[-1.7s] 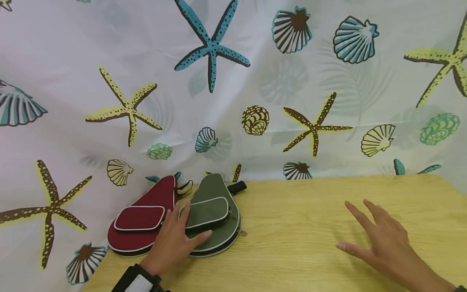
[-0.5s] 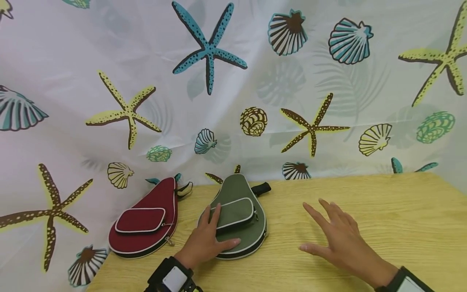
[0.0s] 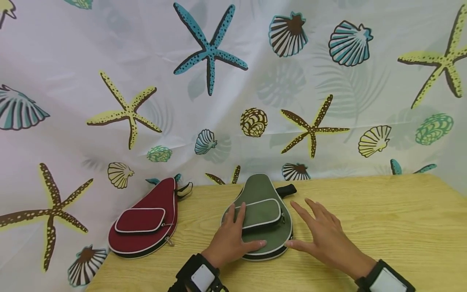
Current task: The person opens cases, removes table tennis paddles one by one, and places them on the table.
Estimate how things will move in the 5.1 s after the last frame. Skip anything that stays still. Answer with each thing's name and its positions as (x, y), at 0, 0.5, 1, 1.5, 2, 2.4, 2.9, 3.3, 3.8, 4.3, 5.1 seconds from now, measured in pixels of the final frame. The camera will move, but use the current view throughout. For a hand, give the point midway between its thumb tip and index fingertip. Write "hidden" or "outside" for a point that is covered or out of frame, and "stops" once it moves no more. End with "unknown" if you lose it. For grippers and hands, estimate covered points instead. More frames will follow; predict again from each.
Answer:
green paddle case: (258, 217) (277, 217) (281, 217) (285, 218) (289, 220) (288, 222) (288, 224) (291, 226) stops
left hand: (254, 217) (274, 216) (278, 218) (278, 218) (274, 217) (264, 216) (254, 212) (254, 220) (269, 233) (266, 229) (260, 245)
right hand: (287, 218) (285, 211) (283, 208) (287, 209) (289, 215) (286, 219) (284, 225) (283, 227) (304, 211) (305, 218) (308, 222)

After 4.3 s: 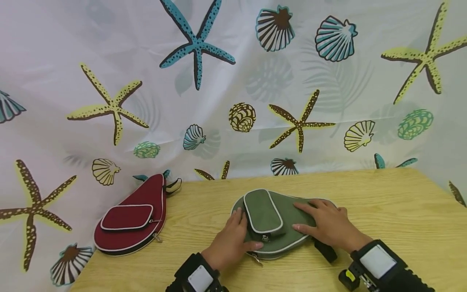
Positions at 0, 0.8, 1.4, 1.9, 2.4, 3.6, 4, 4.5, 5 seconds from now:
left hand: (254, 224) (248, 239) (245, 250) (245, 249) (241, 252) stops
right hand: (292, 212) (294, 216) (262, 202) (254, 209) (256, 212) (275, 221) (280, 225) (281, 223) (284, 224)

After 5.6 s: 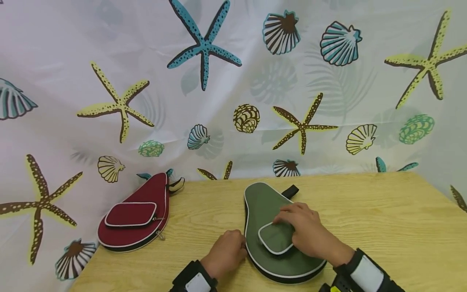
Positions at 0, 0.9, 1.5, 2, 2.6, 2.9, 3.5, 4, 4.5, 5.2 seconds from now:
green paddle case: (279, 232) (280, 233) (279, 232) (278, 233) (269, 222) (267, 221) (265, 224) (267, 224) (269, 222) (270, 222)
left hand: (242, 248) (245, 248) (246, 250) (251, 213) (244, 220) (244, 224) (256, 243) (267, 243) (273, 241) (273, 239)
right hand: (284, 222) (265, 232) (272, 237) (280, 239) (284, 215) (285, 212) (281, 207) (279, 206) unknown

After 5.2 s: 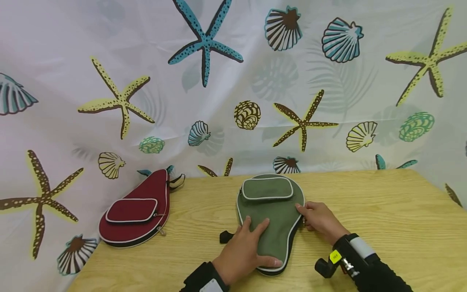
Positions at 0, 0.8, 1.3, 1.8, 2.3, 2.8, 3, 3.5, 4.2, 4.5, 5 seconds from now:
green paddle case: (271, 218) (267, 217) (267, 217) (268, 217) (269, 218) (270, 218) (271, 219) (274, 219) (278, 218) (280, 219) (287, 221)
left hand: (274, 235) (274, 234) (274, 233) (275, 232) (274, 232) (275, 233) (274, 233) (273, 233) (266, 237) (263, 236) (257, 230)
right hand: (296, 208) (291, 211) (294, 218) (293, 243) (293, 240) (278, 204) (278, 199) (275, 193) (285, 198) (287, 200) (286, 203)

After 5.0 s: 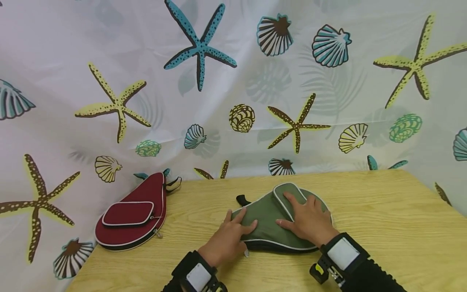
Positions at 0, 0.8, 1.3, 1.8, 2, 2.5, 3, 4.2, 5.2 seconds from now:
left hand: (252, 231) (237, 239) (233, 235) (229, 234) (229, 233) (226, 233) (227, 239) (254, 264) (250, 251)
right hand: (280, 203) (281, 204) (280, 205) (280, 205) (280, 204) (280, 205) (280, 202) (266, 211) (264, 213)

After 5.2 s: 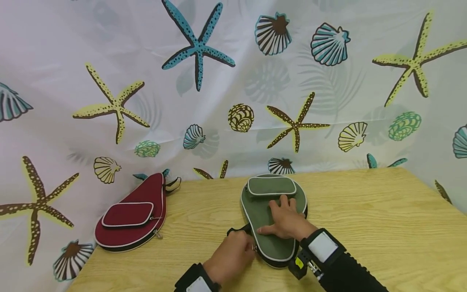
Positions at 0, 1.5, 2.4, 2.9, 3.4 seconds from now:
green paddle case: (275, 216) (274, 212) (248, 221) (245, 223) (245, 224)
left hand: (250, 251) (280, 226) (229, 213) (239, 229) (241, 230)
right hand: (264, 213) (296, 194) (263, 220) (263, 221) (277, 215)

